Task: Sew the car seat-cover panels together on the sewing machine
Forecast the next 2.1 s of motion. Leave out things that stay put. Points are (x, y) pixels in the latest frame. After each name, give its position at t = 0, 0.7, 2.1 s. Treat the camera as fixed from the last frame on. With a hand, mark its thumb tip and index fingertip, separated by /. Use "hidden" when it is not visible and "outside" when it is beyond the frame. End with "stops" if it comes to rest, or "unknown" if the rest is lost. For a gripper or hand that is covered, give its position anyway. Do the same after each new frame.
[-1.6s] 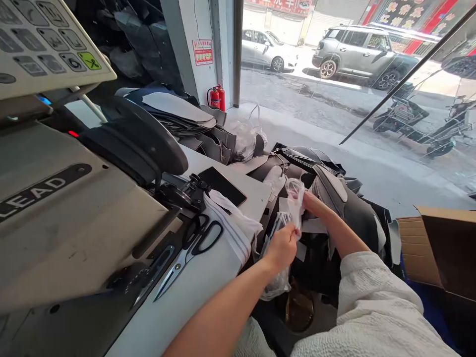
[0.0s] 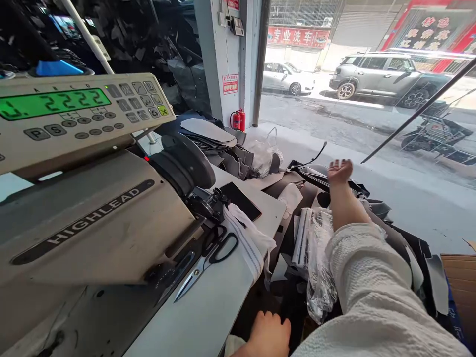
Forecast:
left hand: (285, 341)/(286, 324) outside unknown

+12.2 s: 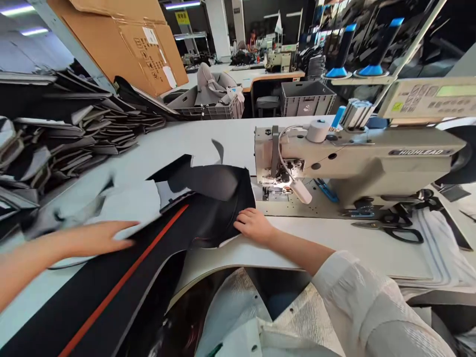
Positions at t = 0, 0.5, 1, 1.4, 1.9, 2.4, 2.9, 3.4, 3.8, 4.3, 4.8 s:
black seat-cover panel with red stripe: (141, 273) (195, 240) (189, 255) (182, 245) (175, 263) (194, 261) (217, 254) (225, 254) (226, 252) (222, 255) (219, 263)
grey-backed seat-cover panel with white flap: (138, 203) (160, 197) (163, 200) (159, 196) (165, 195) (181, 201) (196, 199) (200, 200) (201, 199) (202, 200) (198, 202)
left hand: (149, 222)/(153, 217) (237, 205)/(246, 183) (226, 196)/(228, 197) (199, 200)/(207, 190) (210, 204)/(202, 192) (241, 219)/(248, 203) (256, 217)/(262, 198) (258, 222)/(267, 200) (258, 219)/(268, 199) (256, 219)/(267, 201) (257, 221)/(267, 208)
right hand: (240, 226)/(237, 227) (246, 235)/(237, 233) (241, 219)/(234, 220) (234, 211)/(230, 195) (236, 214)/(235, 198) (246, 235)/(243, 236) (263, 232)/(257, 229) (266, 236)/(259, 233) (267, 233)/(260, 232) (267, 235)/(260, 232) (265, 236)/(261, 235)

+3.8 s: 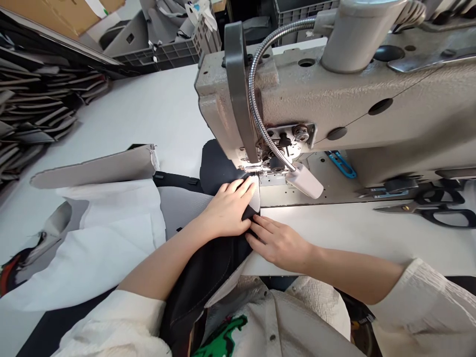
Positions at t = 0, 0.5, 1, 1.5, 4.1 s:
black seat-cover panel with red stripe: (201, 278) (196, 282) (192, 295) (192, 266) (156, 294)
grey-backed seat-cover panel with white flap: (149, 210) (152, 210) (146, 215) (141, 200) (145, 203)
left hand: (246, 217)/(257, 185) (243, 217)/(256, 189) (244, 220)/(257, 199) (237, 194)/(236, 177) (175, 203)/(190, 184)
right hand: (257, 239)/(249, 235) (258, 240)/(250, 235) (256, 242)/(251, 239) (254, 243)/(243, 243) (255, 236)/(233, 222)

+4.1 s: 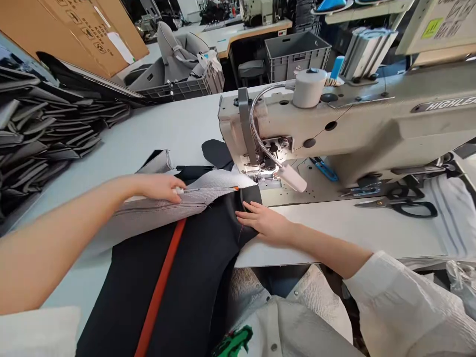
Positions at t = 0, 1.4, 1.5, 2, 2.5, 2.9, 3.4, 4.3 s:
black seat-cover panel with red stripe: (171, 278) (193, 286) (193, 284) (201, 267) (197, 277) (198, 283) (199, 282) (205, 270)
grey-backed seat-cover panel with white flap: (167, 200) (187, 204) (186, 204) (191, 194) (188, 196) (186, 197) (185, 197) (188, 194)
left hand: (190, 201)/(202, 186) (248, 213)/(255, 199) (249, 207)/(256, 195) (248, 199)/(250, 195) (248, 202)/(253, 189) (248, 200)/(253, 187) stops
right hand: (256, 231)/(236, 220) (249, 236)/(246, 219) (249, 233)/(247, 216) (255, 221)/(244, 208) (254, 221)/(246, 211) (253, 221)/(246, 210) (253, 221)/(246, 209) (257, 216)/(247, 208)

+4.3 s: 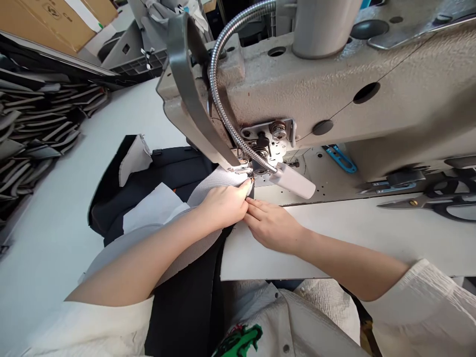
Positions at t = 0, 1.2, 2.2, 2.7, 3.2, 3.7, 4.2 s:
black seat-cover panel with red stripe: (187, 297) (186, 304) (193, 304) (196, 291) (198, 278) (194, 275) (201, 292)
grey-backed seat-cover panel with white flap: (162, 203) (161, 205) (142, 238) (129, 185) (126, 212) (130, 198) hidden
left hand: (239, 199)/(248, 181) (243, 191)/(250, 190) (181, 196)/(177, 199) (201, 164)/(208, 150) (215, 207)/(228, 180) (218, 182)/(222, 182) unknown
right hand: (252, 222)/(240, 212) (250, 221)/(242, 202) (204, 335)/(207, 311) unknown

